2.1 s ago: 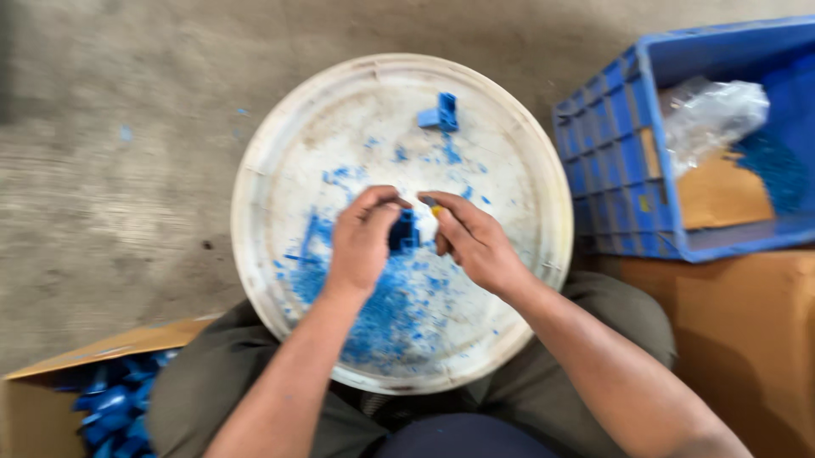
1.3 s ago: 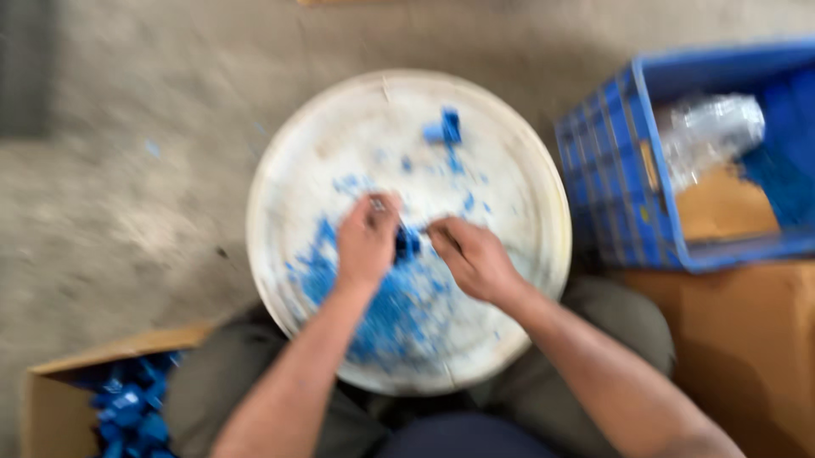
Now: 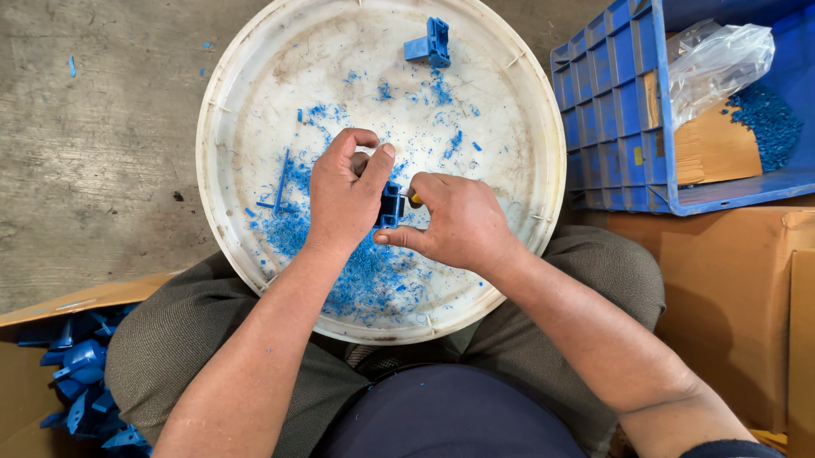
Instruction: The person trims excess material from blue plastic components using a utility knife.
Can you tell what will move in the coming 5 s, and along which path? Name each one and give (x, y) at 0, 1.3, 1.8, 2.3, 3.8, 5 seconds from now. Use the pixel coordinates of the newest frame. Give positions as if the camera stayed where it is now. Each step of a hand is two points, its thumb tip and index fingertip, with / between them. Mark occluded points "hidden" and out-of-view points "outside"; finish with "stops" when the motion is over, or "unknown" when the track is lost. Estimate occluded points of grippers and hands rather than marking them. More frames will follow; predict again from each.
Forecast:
blue plastic component: (391, 206) (390, 199) (394, 204) (395, 201) (399, 189) (390, 172)
yellow utility knife: (415, 198) (431, 182) (426, 190) stops
left hand: (390, 150)/(380, 150) (366, 145)/(379, 178) (371, 151)/(384, 182) (376, 152)/(383, 183) (375, 152)/(380, 184) (390, 180)/(381, 161)
right hand: (379, 250)/(424, 209) (402, 207)/(417, 183) (389, 230)/(429, 201) (388, 223)/(424, 193) (387, 218)/(425, 192) (389, 216)/(428, 202)

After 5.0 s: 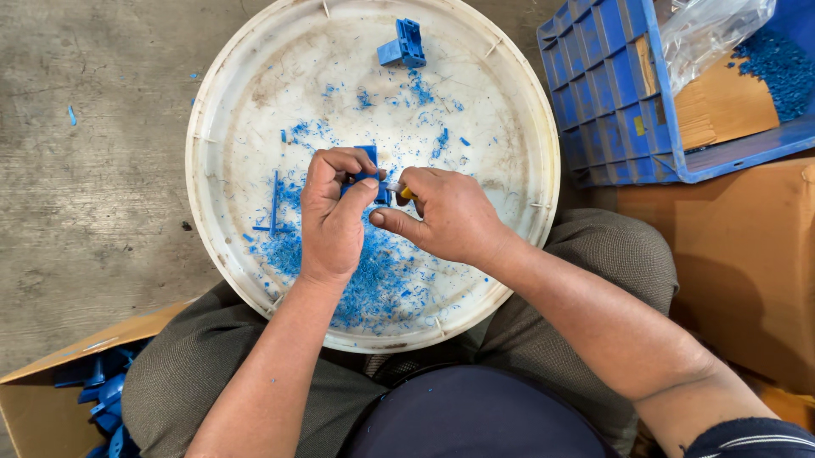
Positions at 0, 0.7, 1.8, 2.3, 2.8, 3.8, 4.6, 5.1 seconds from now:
blue plastic component: (368, 179) (368, 180) (366, 182) (372, 189) (377, 213) stops
yellow utility knife: (405, 192) (409, 201) (409, 199) (409, 190) (400, 198) (397, 215) (398, 206) (399, 207)
left hand: (370, 187)/(358, 170) (372, 192)/(358, 178) (372, 194)/(357, 180) (354, 165)/(360, 176) (364, 164)/(363, 196) (365, 158)/(363, 192) stops
right hand: (374, 223)/(413, 203) (373, 220)/(418, 208) (373, 220)/(421, 208) (375, 220)/(409, 193) (372, 266)/(403, 202) (366, 259)/(404, 215) stops

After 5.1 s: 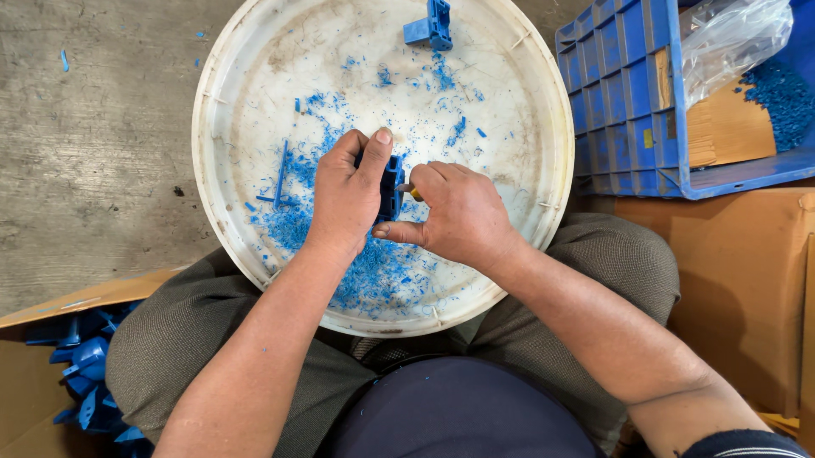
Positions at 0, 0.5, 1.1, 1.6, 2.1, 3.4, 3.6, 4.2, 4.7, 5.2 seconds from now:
blue plastic component: (391, 190) (386, 185) (382, 169) (380, 167) (384, 171) (388, 172) (390, 174) stops
yellow utility knife: (415, 192) (413, 205) (423, 184) (420, 189) (420, 183) (428, 176) (422, 179) (423, 178) stops
left hand: (385, 133)/(380, 168) (371, 126)/(367, 167) (341, 132)/(348, 134) (339, 134)/(347, 133) (364, 137)/(359, 137) (365, 118)/(367, 150) (368, 120)/(369, 152) (366, 121)/(369, 153) (372, 128)/(372, 163) (368, 124)/(369, 162)
right hand: (378, 242)/(419, 195) (376, 234)/(421, 210) (387, 209)/(428, 199) (387, 199)/(428, 205) (423, 167)/(423, 183) (391, 215)/(417, 178) stops

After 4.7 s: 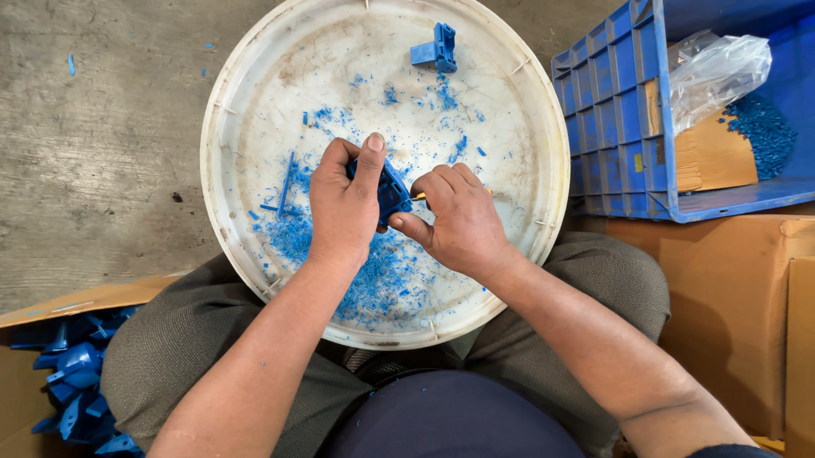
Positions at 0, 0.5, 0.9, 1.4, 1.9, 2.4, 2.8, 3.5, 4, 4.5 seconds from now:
blue plastic component: (392, 193) (389, 193) (392, 200) (394, 199) (400, 197) (397, 211) stops
yellow utility knife: (422, 196) (427, 193) (417, 204) (421, 215) (429, 192) (424, 197) (421, 200) (419, 205) (416, 227) (419, 207)
left hand: (374, 143)/(372, 177) (370, 139)/(368, 176) (381, 143)/(375, 177) (383, 143)/(377, 177) (390, 156)/(391, 154) (398, 167)/(392, 167) (397, 174)/(393, 166) (396, 173)/(391, 169) (394, 168)/(387, 165) (397, 174)/(387, 162)
right hand: (389, 225)/(419, 196) (387, 231)/(417, 197) (384, 241)/(416, 201) (385, 246)/(426, 216) (407, 200)/(422, 193) (388, 258)/(418, 201) (385, 264)/(418, 206) (380, 253)/(426, 211) (381, 245)/(422, 231) (380, 254)/(425, 213)

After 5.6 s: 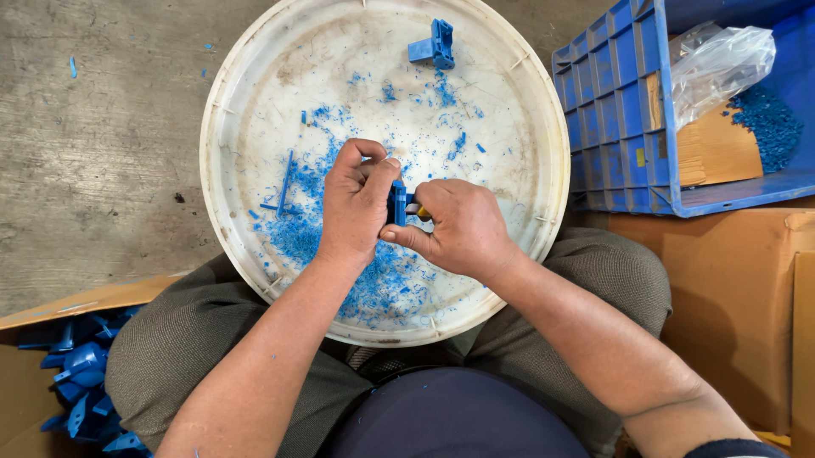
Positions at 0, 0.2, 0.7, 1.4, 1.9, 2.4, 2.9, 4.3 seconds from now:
blue plastic component: (397, 204) (396, 204) (397, 199) (400, 197) (399, 195) (402, 197) (403, 199) (395, 174)
yellow utility knife: (422, 212) (420, 217) (425, 214) (432, 184) (435, 179) (427, 187) stops
left hand: (395, 165)/(386, 161) (393, 164)/(384, 160) (390, 156)/(380, 158) (381, 151)/(390, 175) (383, 149)/(390, 177) (389, 149)/(395, 178) (392, 151)/(396, 182) (389, 175)/(383, 176)
right hand: (384, 243)/(431, 219) (383, 243)/(428, 220) (389, 230)/(426, 218) (395, 233)/(427, 188) (392, 236)/(433, 185) (388, 250)/(428, 191) (386, 248)/(432, 199) (396, 214)/(432, 203)

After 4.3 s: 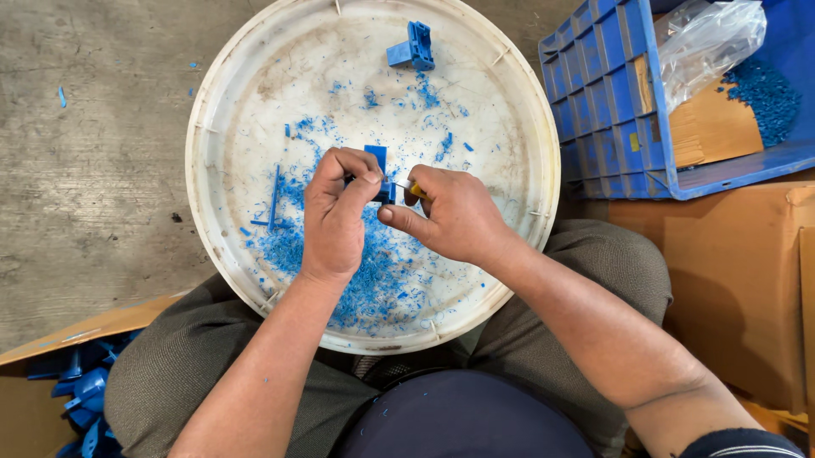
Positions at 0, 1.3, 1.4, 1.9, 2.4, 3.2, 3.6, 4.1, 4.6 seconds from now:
blue plastic component: (377, 178) (359, 201) (360, 201) (363, 202) (364, 202) (365, 203) (365, 199) (358, 198) (372, 199)
yellow utility knife: (415, 190) (380, 206) (380, 210) (376, 214) (378, 210) (381, 209) (383, 205) (406, 162) (403, 186)
left hand: (371, 180)/(365, 181) (333, 141)/(341, 164) (338, 141)/(342, 164) (348, 143)/(348, 162) (351, 144)/(350, 162) (353, 146)/(349, 164) (349, 146)/(345, 172) (325, 135)/(340, 165) (371, 151)/(366, 174)
right hand: (382, 218)/(419, 204) (387, 206)/(381, 203) (382, 212)/(379, 204) (374, 218)/(381, 211) (377, 218)/(384, 209) (376, 219)/(383, 210) (373, 218)/(377, 194) (412, 165)/(395, 158) (372, 247)/(395, 185)

